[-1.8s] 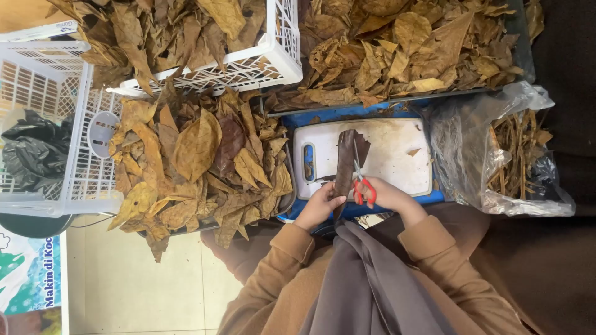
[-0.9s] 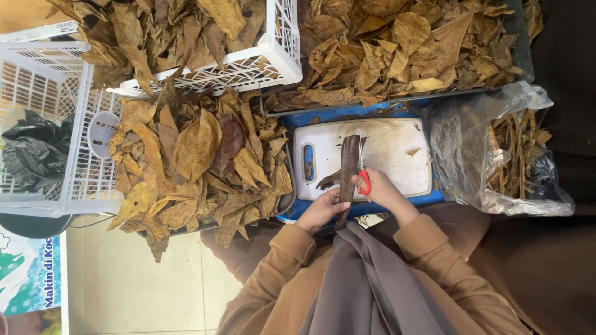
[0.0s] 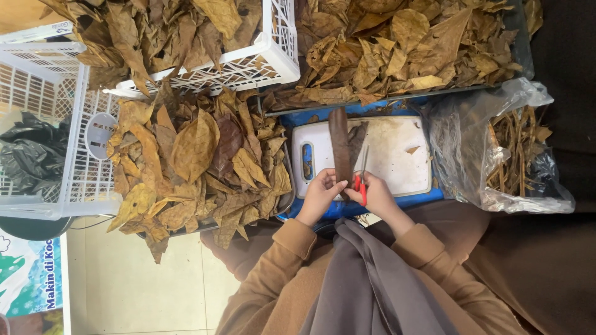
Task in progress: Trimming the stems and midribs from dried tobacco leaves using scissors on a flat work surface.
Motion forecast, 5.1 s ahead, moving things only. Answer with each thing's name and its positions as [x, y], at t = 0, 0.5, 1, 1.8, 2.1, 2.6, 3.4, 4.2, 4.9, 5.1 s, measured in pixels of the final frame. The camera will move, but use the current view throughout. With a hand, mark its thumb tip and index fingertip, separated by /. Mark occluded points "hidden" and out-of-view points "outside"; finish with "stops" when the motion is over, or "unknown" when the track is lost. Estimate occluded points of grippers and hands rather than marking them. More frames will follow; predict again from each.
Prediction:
red-handled scissors: [361, 179] [354, 201] [348, 198] [347, 199] [348, 196] [350, 194] [353, 194] [352, 192] stops
long dark brown leaf: [341, 149] [329, 137] [322, 138] [325, 137] [325, 138] [327, 138] [331, 142] [331, 147] [338, 152] [337, 154]
left hand: [347, 183]/[343, 174] [336, 170]/[332, 163] [334, 168]/[329, 162] [333, 168]/[328, 163] [334, 169]/[329, 163] [335, 171]/[331, 164] [342, 176]/[338, 171] [341, 175]/[337, 167] [342, 184]/[339, 174] [343, 185]/[339, 175]
right hand: [347, 193]/[353, 181] [339, 219]/[344, 193] [334, 217]/[343, 188] [335, 216]/[343, 200] [335, 215]/[343, 201] [336, 212]/[344, 193] [337, 209]/[351, 175] stops

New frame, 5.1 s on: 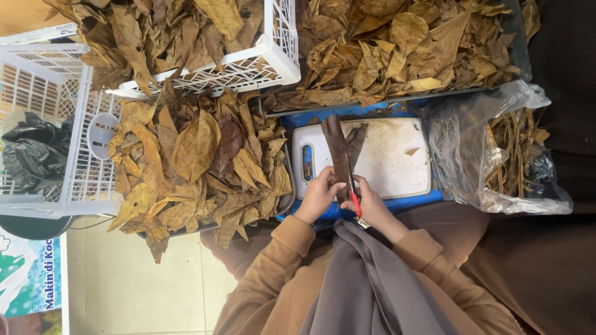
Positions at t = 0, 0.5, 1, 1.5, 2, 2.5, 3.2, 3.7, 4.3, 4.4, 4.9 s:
red-handled scissors: [353, 189] [354, 188] [357, 186] [358, 185] [359, 182] [358, 176] [359, 171] [359, 167] [358, 163] [357, 162] [376, 157]
long dark brown leaf: [338, 154] [342, 156] [348, 160] [349, 166] [350, 168] [347, 169] [347, 169] [347, 170] [346, 170] [345, 168] [335, 169]
left hand: [344, 186]/[340, 176] [344, 187]/[341, 177] [349, 193]/[343, 183] [350, 198]/[346, 189] [350, 202]/[344, 193] [350, 202]/[346, 194] [349, 204]/[344, 196] [348, 204]/[342, 196] [347, 203]/[344, 196] [347, 201]/[345, 194] [351, 194]/[352, 186]
right hand: [340, 206]/[352, 178] [340, 204]/[353, 177] [340, 203]/[355, 175] [343, 198]/[356, 173] [344, 195]/[356, 173] [345, 190]/[359, 171] [344, 183]/[360, 165] [345, 179]/[360, 161] [343, 177]/[359, 158] [343, 177]/[359, 157] [357, 160]/[365, 148]

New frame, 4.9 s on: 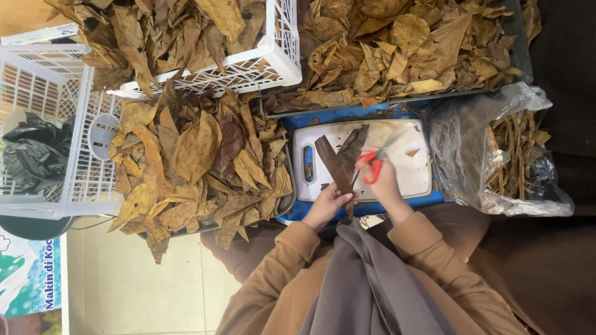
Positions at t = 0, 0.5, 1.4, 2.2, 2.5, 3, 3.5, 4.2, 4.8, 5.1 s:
red-handled scissors: [376, 158] [371, 181] [393, 176] [519, 168] [373, 164] [359, 153] [377, 158] [416, 159] [368, 50] [355, 33]
long dark brown leaf: [335, 169] [330, 157] [330, 159] [324, 165] [328, 166] [323, 165] [346, 160] [238, 156] [219, 160] [219, 160]
tapered dark brown leaf half: [351, 152] [351, 152] [351, 152] [351, 152] [351, 152] [353, 162] [352, 169] [257, 157] [234, 144] [234, 144]
thin leaf midrib: [355, 180] [354, 185] [380, 154] [525, 161] hidden hidden hidden hidden hidden hidden
left hand: [351, 195]/[353, 187] [348, 178]/[347, 170] [337, 187]/[336, 185] [331, 193]/[332, 186] [335, 193]/[334, 184] [327, 189]/[332, 180] [345, 188]/[341, 179] [247, 183]/[243, 194] [264, 190]/[259, 170] [298, 197]/[300, 186]
right hand: [357, 161]/[365, 149] [352, 193]/[358, 181] [373, 184]/[382, 172] [506, 158]/[533, 148] [366, 168]/[377, 152] [355, 159]/[363, 148] [357, 168]/[366, 159] [388, 163]/[398, 154] [374, 52]/[374, 47] [362, 32]/[364, 27]

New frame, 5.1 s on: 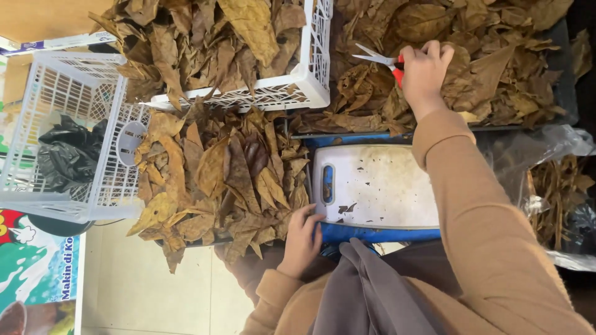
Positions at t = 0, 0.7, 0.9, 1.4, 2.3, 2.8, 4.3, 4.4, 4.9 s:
red-handled scissors: [393, 63] [464, 59] [388, 199] [399, 251] [417, 217] [371, 237] [377, 189] [377, 190] [424, 206]
oval reddish-brown leaf: hidden hidden [357, 179] [375, 211] [355, 207] [329, 205] [336, 213] [335, 212] [343, 201]
left hand: [319, 228]/[322, 217] [336, 228]/[339, 216] [333, 200]/[357, 200] [364, 229]/[367, 221] [373, 230]/[360, 211] [347, 208]/[337, 200] [350, 225]/[345, 220] [349, 224]/[345, 221] [351, 218]/[344, 213]
right hand: [400, 62]/[403, 58] [420, 54]/[439, 42] [372, 191]/[378, 192] [389, 246]/[389, 240] [397, 201]/[405, 207] [354, 252]/[358, 236] [377, 197]/[381, 190] [378, 198]/[382, 191] [396, 213]/[406, 200]

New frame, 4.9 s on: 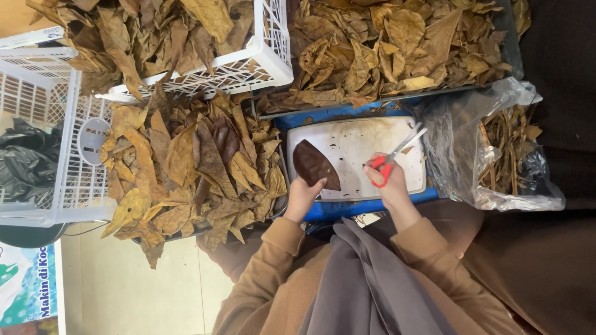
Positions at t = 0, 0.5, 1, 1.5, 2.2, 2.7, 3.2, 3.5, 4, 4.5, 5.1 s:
red-handled scissors: [389, 159] [556, 157] [360, 203] [350, 201] [348, 197] [351, 194] [353, 192] [354, 191] [355, 190] stops
oval reddish-brown leaf: [315, 166] [318, 155] [331, 148] [333, 149] [336, 150] [343, 156] [343, 158] [347, 159] [346, 161] [349, 166] [348, 169]
left hand: [324, 180]/[317, 178] [321, 177]/[316, 161] [332, 166]/[324, 155] [335, 168]/[327, 157] [339, 172]/[332, 161] [346, 178]/[338, 163] [346, 181]/[338, 165] [348, 184]/[341, 170] [349, 185]/[342, 173] [351, 189]/[344, 175] [350, 194]/[345, 181]
right hand: [364, 169]/[373, 156] [542, 157]/[559, 149] [347, 214]/[348, 204] [338, 213]/[337, 203] [335, 213]/[341, 206] [335, 208]/[342, 201] [338, 207]/[352, 188] [340, 204]/[354, 185] [338, 204]/[353, 182] stops

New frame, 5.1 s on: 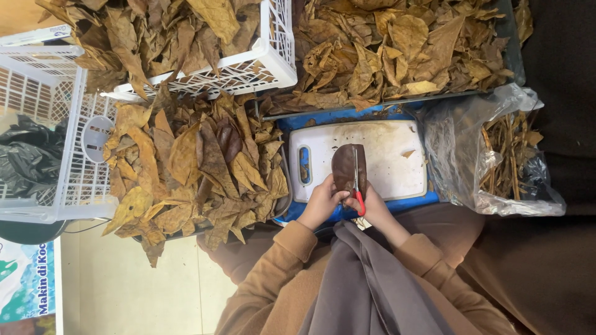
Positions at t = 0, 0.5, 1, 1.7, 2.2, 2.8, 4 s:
red-handled scissors: [358, 188] [360, 186] [363, 182] [363, 179] [363, 174] [364, 163] [347, 207]
oval reddish-brown leaf: [347, 169] [349, 171] [354, 174] [353, 175] [344, 174] [332, 171] [328, 144]
narrow brown leaf strip: hidden hidden hidden hidden [368, 163] [373, 155] [371, 132]
left hand: [350, 194]/[344, 181] [349, 195]/[344, 183] [349, 199]/[343, 188] [347, 200]/[344, 186] [344, 199]/[339, 185] [340, 194]/[334, 182] [335, 166]/[328, 159]
right hand: [340, 201]/[350, 181] [342, 200]/[354, 177] [344, 193]/[355, 176] [349, 190]/[358, 175] [347, 180]/[356, 175] [346, 177]/[389, 138] [336, 226]/[336, 203]

